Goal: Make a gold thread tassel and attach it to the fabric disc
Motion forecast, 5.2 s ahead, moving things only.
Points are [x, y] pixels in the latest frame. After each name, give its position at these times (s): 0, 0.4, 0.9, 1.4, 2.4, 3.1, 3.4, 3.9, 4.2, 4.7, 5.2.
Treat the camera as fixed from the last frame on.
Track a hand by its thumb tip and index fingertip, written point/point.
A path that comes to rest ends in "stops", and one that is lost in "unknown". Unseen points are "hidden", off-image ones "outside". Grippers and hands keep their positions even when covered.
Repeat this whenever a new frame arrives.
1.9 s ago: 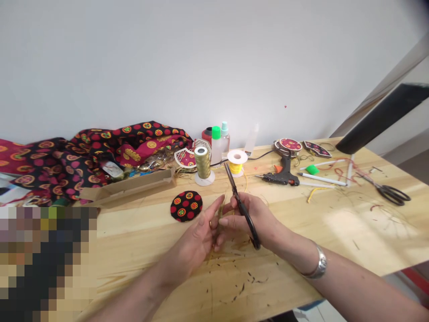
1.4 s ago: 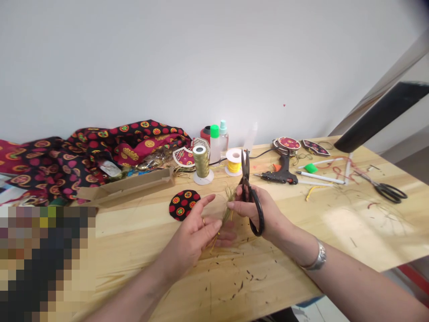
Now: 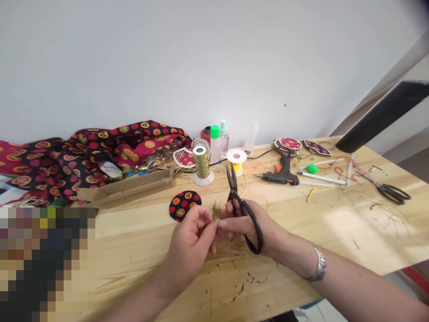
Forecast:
large black scissors: [241, 209] [241, 208] [248, 199] [257, 190] [250, 198] [258, 189] [249, 210] [239, 227] [237, 228] stops
gold thread tassel with yellow cord: [217, 217] [219, 218] [225, 218] [226, 219] [223, 220] [213, 211] [201, 201] [202, 201] [205, 203] stops
left hand: [218, 221]/[211, 225] [221, 227]/[209, 234] [228, 227]/[215, 226] [227, 232]/[227, 222] [222, 219]/[231, 229] [212, 212]/[214, 214] [202, 201]/[203, 205] [203, 201]/[205, 205] [205, 205]/[206, 207] [205, 206]/[208, 210] [204, 208]/[210, 210]
right hand: [216, 226]/[232, 217] [216, 224]/[231, 213] [224, 212]/[234, 201] [233, 201]/[242, 192] [225, 214]/[234, 201] [233, 194]/[243, 195] [230, 221]/[248, 212] [222, 236]/[244, 224] [217, 235]/[240, 225] [216, 239]/[242, 235] [214, 241]/[245, 239]

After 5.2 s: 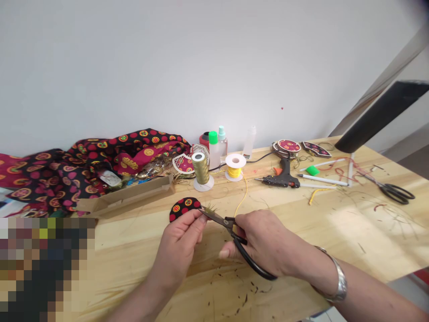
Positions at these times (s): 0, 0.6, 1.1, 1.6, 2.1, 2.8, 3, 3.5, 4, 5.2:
large black scissors: [239, 238] [239, 239] [239, 239] [230, 239] [224, 240] [282, 220] [310, 220] [332, 217] [329, 213] [329, 213]
left hand: [205, 215]/[210, 216] [206, 216]/[207, 228] [205, 216]/[204, 228] [203, 215]/[206, 224] [201, 214]/[208, 220] [200, 209]/[205, 214] [201, 210]/[206, 215] [203, 209]/[206, 214] [203, 209]/[206, 215] [184, 202]/[211, 206]
right hand: [215, 250]/[248, 247] [216, 252]/[249, 248] [216, 252]/[246, 245] [212, 241]/[242, 232] [216, 244]/[241, 231] [276, 217]/[295, 222] [298, 217]/[321, 226] [342, 220]/[344, 221] [297, 194]/[301, 195] [206, 221]/[210, 223]

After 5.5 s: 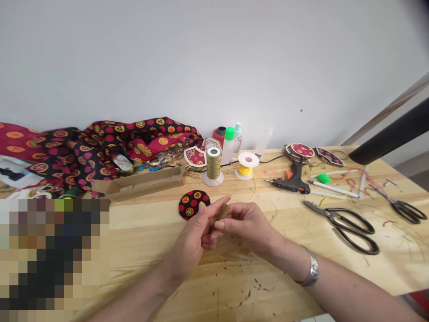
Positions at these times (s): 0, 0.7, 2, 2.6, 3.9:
gold thread tassel with yellow cord: [222, 214] [237, 203] [227, 209] [224, 222] [225, 230]
left hand: [203, 201]/[228, 198] [223, 208]/[224, 202] [219, 208]/[218, 206] [210, 200]/[210, 203] [222, 212]/[225, 213]
right hand: [218, 223]/[218, 229] [240, 193]/[242, 198] [227, 213]/[229, 217] [229, 235]/[237, 242] [221, 225]/[224, 233]

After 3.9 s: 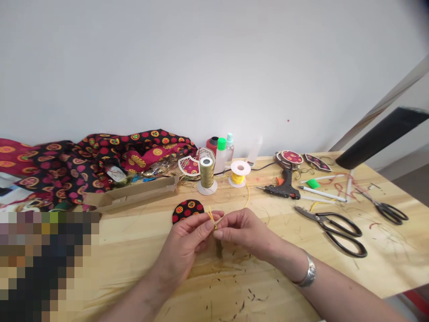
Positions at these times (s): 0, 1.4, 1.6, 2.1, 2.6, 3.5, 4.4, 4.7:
gold thread tassel with yellow cord: [218, 240] [251, 293] [258, 289] [231, 250] [232, 249] [238, 194] [220, 210] [222, 209]
black patterned fabric disc: [187, 209] [187, 209] [187, 209] [191, 214] [193, 218] [192, 220] [195, 220] [195, 220]
left hand: [214, 221]/[218, 222] [234, 285]/[252, 266] [216, 239]/[223, 231] [192, 224]/[186, 202] [194, 223]/[184, 200] [195, 227]/[187, 202] [186, 201]/[196, 188] [190, 194]/[198, 184]
right hand: [213, 234]/[217, 242] outside [246, 310]/[247, 315] [217, 236]/[208, 224] [215, 228]/[215, 243] [236, 194]/[244, 210] [220, 212]/[226, 226] [222, 213]/[229, 226]

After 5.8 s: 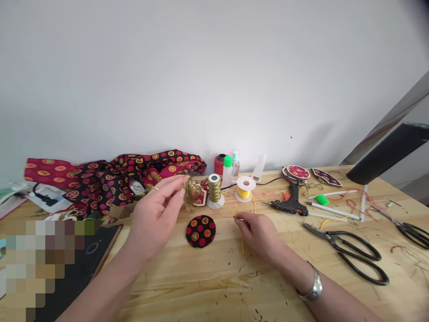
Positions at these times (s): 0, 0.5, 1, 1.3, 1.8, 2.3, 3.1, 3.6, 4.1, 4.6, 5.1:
gold thread tassel with yellow cord: [237, 216] [241, 219] [246, 223] [250, 226] stops
gold bell with tassel: [192, 190] [211, 207] [231, 228] [231, 234] [216, 226] [207, 249] [209, 242] [207, 231] [218, 229] [229, 226] [238, 224]
red fan-shaped wooden ornament: [198, 196] [198, 195] [198, 198] [198, 198] [198, 198] [198, 198] [198, 198] [210, 229] [227, 271] [223, 248] [223, 239]
octagonal cat-face ornament: [212, 171] [212, 171] [212, 171] [212, 171] [212, 171] [212, 171] [207, 183] [196, 191] [231, 212] [251, 204] [270, 195]
short red cord: hidden hidden hidden hidden hidden hidden hidden hidden hidden [242, 235] [241, 224]
left hand: [184, 190]/[189, 179] [196, 205]/[205, 196] [231, 270]/[247, 262] [210, 227]/[214, 223] [210, 212]/[213, 206] [204, 209]/[204, 196] [208, 194]/[212, 170] [200, 207]/[187, 168] [230, 251]/[213, 204] [230, 261]/[227, 223] [215, 234]/[223, 228]
right hand: [238, 219]/[240, 230] [241, 220]/[233, 197] [230, 229]/[227, 218] [231, 228]/[228, 214] [225, 249]/[220, 233] [228, 292]/[214, 290] [232, 307]/[216, 294] [234, 232]/[230, 235] [240, 216]/[235, 225] [265, 214]/[255, 222] [272, 202]/[262, 204]

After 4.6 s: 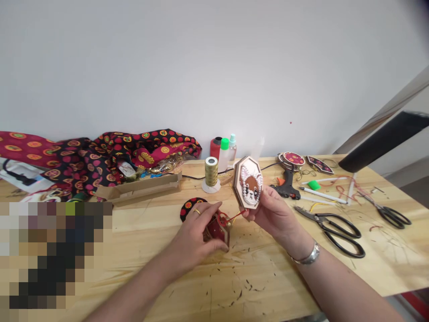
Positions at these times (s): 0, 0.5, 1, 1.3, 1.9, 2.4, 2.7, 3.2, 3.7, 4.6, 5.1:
gold bell with tassel: [222, 208] [232, 206] [235, 209] [233, 213] [215, 210] hidden hidden hidden hidden [219, 216] [219, 216]
red fan-shaped wooden ornament: [217, 228] [217, 219] [223, 228] [216, 227] [195, 209] [204, 217] [206, 221] [217, 226] [215, 225] [195, 214] [196, 216]
octagonal cat-face ornament: [249, 183] [269, 174] [266, 167] [262, 169] [231, 196] stops
short red cord: [236, 216] [236, 205] [232, 200] [229, 202] [207, 214] [214, 223] [223, 210] [222, 205] [222, 205] [231, 246] [233, 273]
left hand: [223, 239]/[222, 204] [210, 215]/[218, 209] [215, 220]/[221, 209] [208, 210]/[211, 209] [194, 207]/[202, 199] [201, 211]/[211, 207] [201, 210]/[206, 202] [212, 212]/[210, 199] [214, 216]/[214, 208] [196, 206]/[204, 200] [196, 207]/[202, 201]
right hand: [262, 194]/[250, 203] [270, 182]/[258, 186] [271, 176]/[257, 171] [267, 179]/[253, 176] [231, 194]/[236, 205] [221, 218]/[219, 210] [228, 218]/[223, 215] [230, 207]/[228, 210] [227, 199]/[228, 215] [238, 249]/[232, 257] [221, 225]/[219, 211]

